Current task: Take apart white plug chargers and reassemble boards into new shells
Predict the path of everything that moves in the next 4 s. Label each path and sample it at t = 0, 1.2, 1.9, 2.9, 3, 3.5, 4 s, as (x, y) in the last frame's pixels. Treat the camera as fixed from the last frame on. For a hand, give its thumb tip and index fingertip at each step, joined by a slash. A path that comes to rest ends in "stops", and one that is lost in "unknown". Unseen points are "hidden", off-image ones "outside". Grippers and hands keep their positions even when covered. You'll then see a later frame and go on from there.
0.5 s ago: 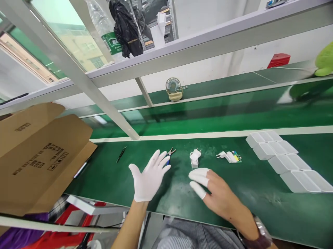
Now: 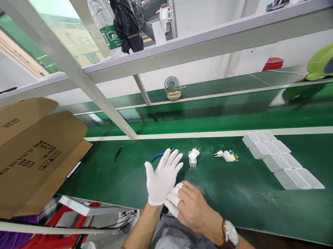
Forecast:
blue-handled pliers: (160, 155) (160, 155) (160, 155) (160, 155) (160, 155) (167, 151) (230, 180)
white fabric glove: (162, 179) (174, 196) (179, 196) (202, 193) (216, 190) (219, 190) (211, 192)
left hand: (146, 161)/(170, 150) (170, 174)/(194, 178) (179, 179)/(201, 182) unknown
right hand: (172, 201)/(171, 202) (207, 177)/(203, 171) (209, 180)/(206, 178) (227, 185)/(222, 180) (236, 188)/(229, 182) (246, 190)/(241, 177) (231, 176)/(221, 164)

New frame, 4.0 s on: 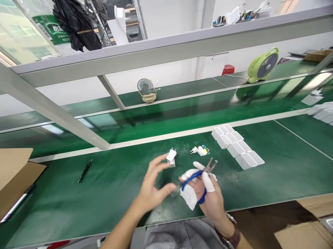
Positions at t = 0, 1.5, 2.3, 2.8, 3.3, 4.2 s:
blue-handled pliers: (201, 178) (191, 180) (164, 204) (169, 213) (169, 210) (171, 210)
white charger shell: (171, 161) (167, 205) (158, 226) (161, 227) (162, 227) (164, 226)
white two-pin plug cap: (172, 154) (177, 196) (167, 225) (168, 234) (169, 231) (172, 228)
left hand: (177, 186)/(172, 166) (178, 224)/(178, 201) outside/(175, 219) outside/(174, 226) outside/(181, 219) outside/(180, 226)
right hand: (203, 172)/(194, 163) (201, 180)/(183, 168) (181, 207)/(176, 205) (186, 225)/(186, 228) (185, 219)/(181, 218) (187, 217)/(190, 215)

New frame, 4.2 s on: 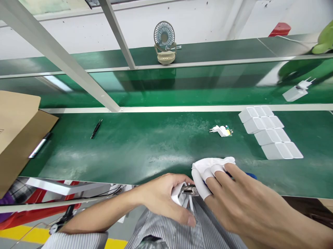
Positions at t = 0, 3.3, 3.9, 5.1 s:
blue-handled pliers: (200, 188) (237, 153) (202, 174) (214, 213)
white charger shell: (179, 195) (165, 162) (174, 185) (181, 217)
white two-pin plug cap: (191, 201) (179, 156) (188, 190) (196, 228)
left hand: (196, 231)/(195, 197) (169, 181)/(175, 165) (181, 213)/(189, 184) outside/(190, 205)
right hand: (209, 194)/(211, 192) (262, 141)/(238, 140) (211, 184)/(208, 176) (230, 210)/(232, 212)

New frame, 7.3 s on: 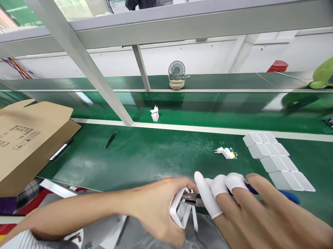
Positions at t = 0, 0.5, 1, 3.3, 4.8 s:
blue-handled pliers: (211, 199) (210, 197) hidden (263, 168) (216, 155)
white charger shell: (180, 208) (181, 207) (178, 206) (160, 187) (175, 146)
green circuit board with white pad: (186, 199) (187, 199) (183, 197) (222, 171) (203, 165)
white two-pin plug cap: (195, 216) (196, 217) (192, 216) (219, 165) (212, 176)
left hand: (183, 239)/(200, 200) (183, 238)/(195, 209) (182, 238)/(197, 204) (165, 191)/(167, 183) (199, 163)/(204, 159)
right hand: (220, 209)/(221, 209) (218, 213)/(212, 203) unknown

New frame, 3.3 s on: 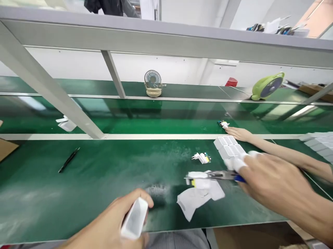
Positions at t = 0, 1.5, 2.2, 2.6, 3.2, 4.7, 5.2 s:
blue-handled pliers: (232, 176) (193, 168) (194, 167) (194, 160) (182, 157) hidden hidden
white charger shell: (135, 219) (154, 163) stops
green circuit board with white pad: (200, 181) (186, 178) stops
white two-pin plug cap: (197, 176) (192, 187) stops
left hand: (140, 225)/(143, 212) (177, 180)/(182, 175) (149, 126)/(148, 128) (178, 156)/(187, 145) (176, 183)/(182, 173) (205, 199)/(212, 192) unknown
right hand: (238, 166)/(240, 174) (201, 165)/(190, 154) (206, 167)/(200, 168) (193, 162)/(189, 163) (181, 153)/(167, 141) (237, 202)/(234, 188) (215, 193)/(214, 178)

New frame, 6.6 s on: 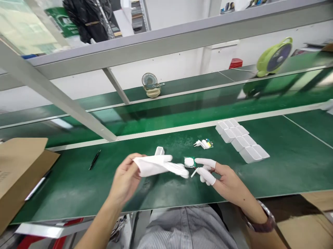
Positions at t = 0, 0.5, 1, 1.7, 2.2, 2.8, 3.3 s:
white fabric glove: (158, 165) (128, 187) (132, 182) (151, 175) (155, 177) (157, 174) (161, 177)
left hand: (140, 161)/(140, 159) (131, 200)/(135, 195) (134, 182)/(134, 181) (145, 193)/(152, 179) (135, 185)/(137, 195) (152, 191)/(163, 177) (144, 192)/(153, 184)
right hand: (202, 171)/(195, 161) (208, 185)/(202, 177) (168, 184)/(164, 177) (158, 181)/(157, 185) (162, 179)/(160, 182) (159, 178)/(156, 182) (166, 176)/(165, 181)

